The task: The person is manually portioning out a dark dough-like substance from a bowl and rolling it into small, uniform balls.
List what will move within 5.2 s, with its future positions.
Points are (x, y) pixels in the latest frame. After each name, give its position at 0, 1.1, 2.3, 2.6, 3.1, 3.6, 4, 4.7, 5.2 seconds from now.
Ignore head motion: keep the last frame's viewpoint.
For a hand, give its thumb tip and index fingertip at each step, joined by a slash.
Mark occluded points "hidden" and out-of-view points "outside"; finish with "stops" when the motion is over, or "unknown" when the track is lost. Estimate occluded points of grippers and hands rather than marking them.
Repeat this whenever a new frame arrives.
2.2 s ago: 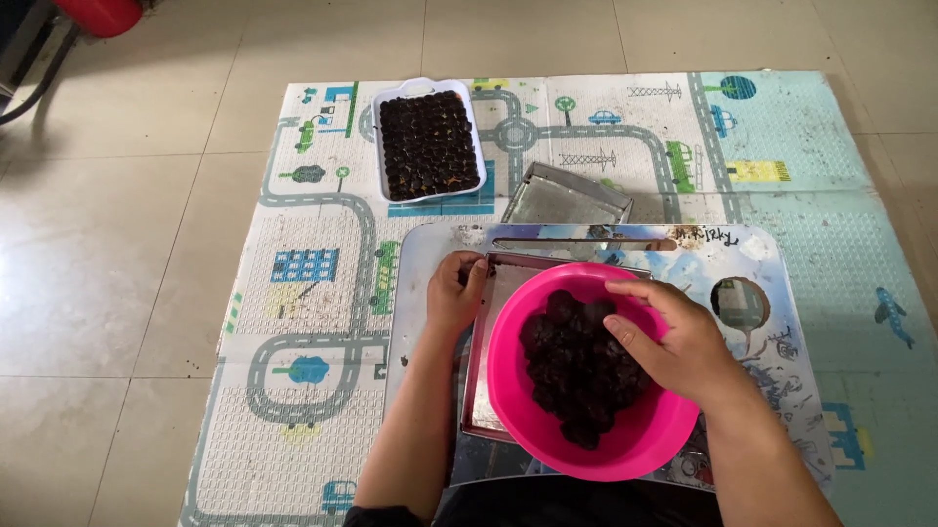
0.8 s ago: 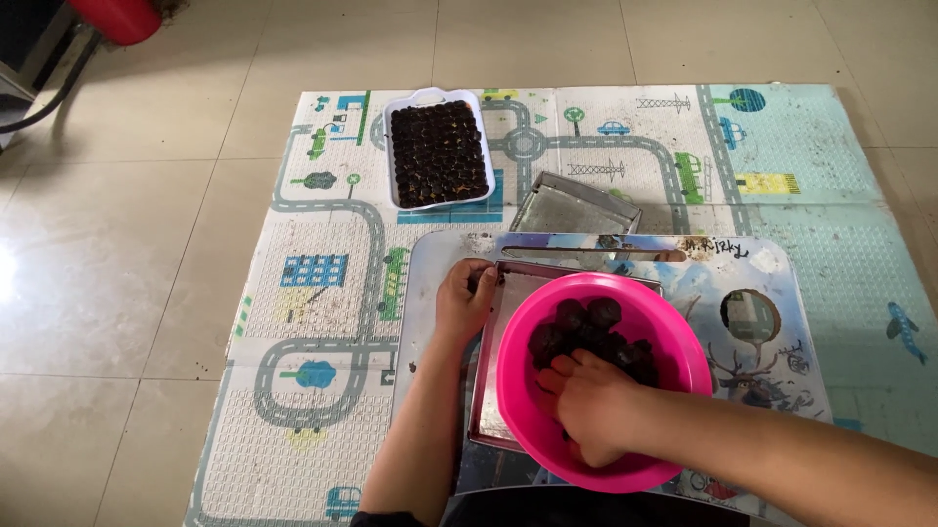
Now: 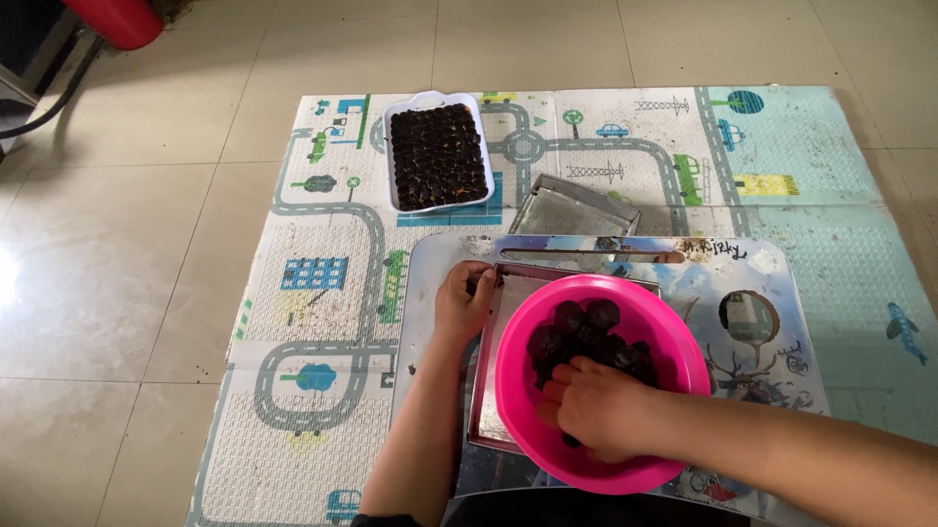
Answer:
right hand: (586, 439)/(560, 412) (566, 430)/(583, 413) (581, 376)/(596, 374) (574, 405)/(600, 379) (563, 414)/(564, 401) (598, 418)/(592, 412) (622, 428)/(612, 422) (611, 433)/(600, 425) (625, 378)/(607, 370)

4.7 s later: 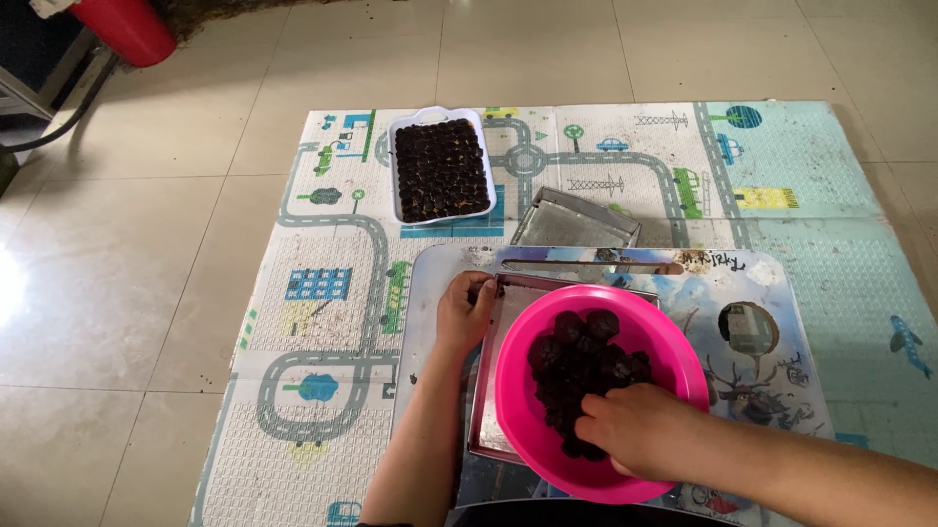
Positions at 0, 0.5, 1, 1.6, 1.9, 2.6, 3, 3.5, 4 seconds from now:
dark dough ball: hidden (631, 382) (644, 366) (661, 360) (678, 389) (659, 378) (656, 371) (637, 369) (662, 384)
right hand: (612, 444)/(601, 437) (625, 389)/(606, 381) (638, 380)/(615, 351) (660, 366)/(652, 319) (648, 359)/(673, 384) (654, 371)/(635, 352) (633, 356)/(641, 369) (608, 380)/(606, 366) (675, 328)/(665, 359)

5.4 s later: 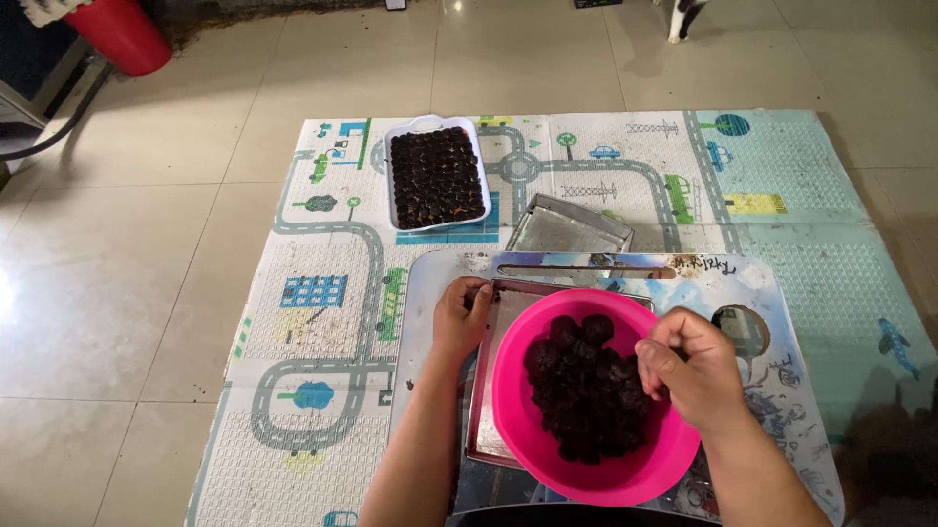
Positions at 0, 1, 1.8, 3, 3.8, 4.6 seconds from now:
dark dough ball: (673, 362) (648, 355) (635, 369) (665, 371) (657, 341) (644, 345)
right hand: (643, 348)/(655, 353) (649, 359)/(628, 326) (612, 380)/(611, 360) (620, 368)/(642, 380) (642, 353)/(642, 325) (635, 358)/(622, 338)

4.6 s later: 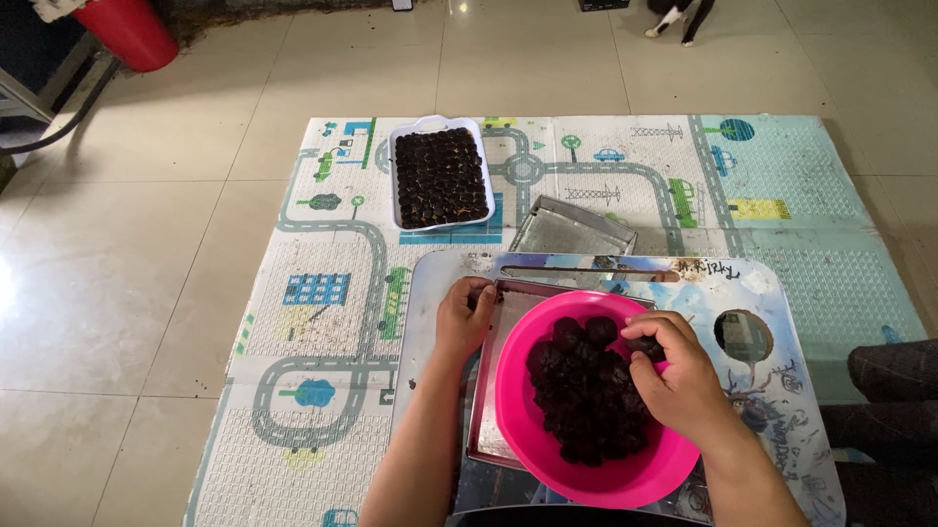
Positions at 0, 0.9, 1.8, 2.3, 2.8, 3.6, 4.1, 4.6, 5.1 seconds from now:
right hand: (638, 359)/(625, 339) (608, 392)/(608, 367) (591, 440)/(580, 425) (578, 446)/(560, 434) (584, 449)/(548, 417) (585, 447)/(565, 431) (570, 443)/(553, 423) (562, 447)/(549, 426) (549, 435)/(542, 420)

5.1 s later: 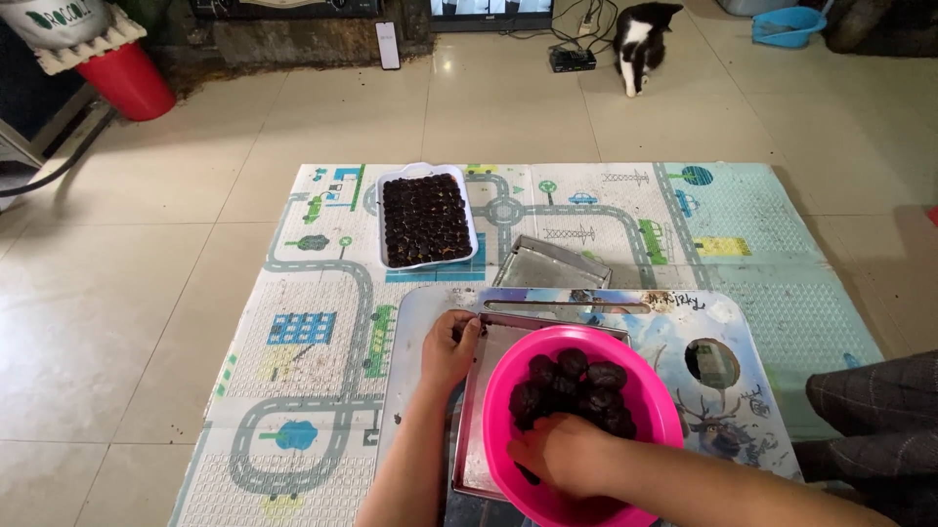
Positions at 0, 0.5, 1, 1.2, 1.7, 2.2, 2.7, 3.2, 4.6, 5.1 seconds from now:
dark dough ball: hidden hidden hidden hidden hidden hidden hidden (550, 444) (604, 412) (605, 421)
right hand: (533, 466)/(527, 451) (544, 475)/(533, 457) (544, 470)/(536, 452) (540, 470)/(537, 455) (531, 474)/(525, 449) (544, 467)/(541, 459) (542, 477)/(528, 465) (555, 465)/(534, 445) (593, 379)/(597, 384) (591, 404)/(602, 389)

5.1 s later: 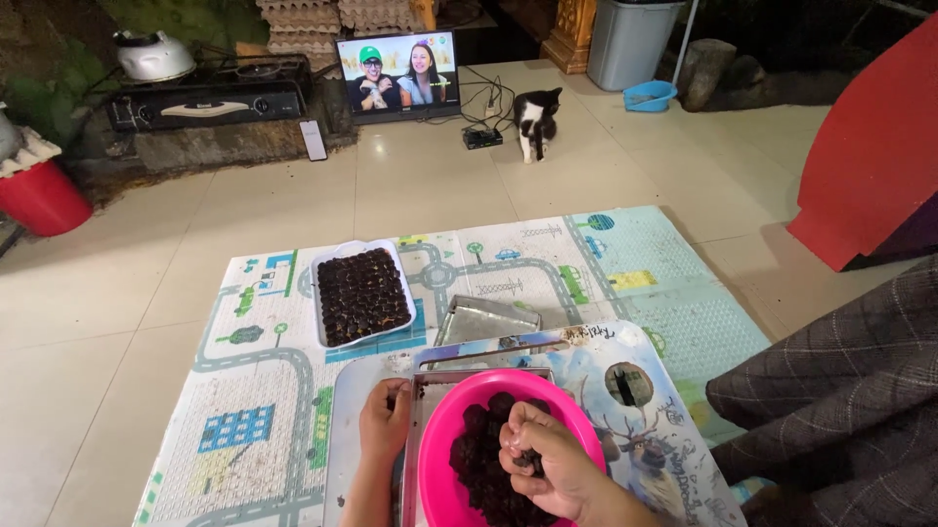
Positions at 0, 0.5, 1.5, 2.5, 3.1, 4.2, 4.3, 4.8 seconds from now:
dark dough ball: (529, 460) (534, 453) (518, 464) (528, 471) (533, 470) (533, 449) (538, 446) (528, 439)
right hand: (515, 446)/(523, 429) (526, 431)/(527, 425) (502, 446)/(493, 433) (518, 443)/(501, 447) (520, 445)/(506, 441) (503, 445)/(524, 467) (509, 440)/(525, 463) (525, 455)/(503, 420)

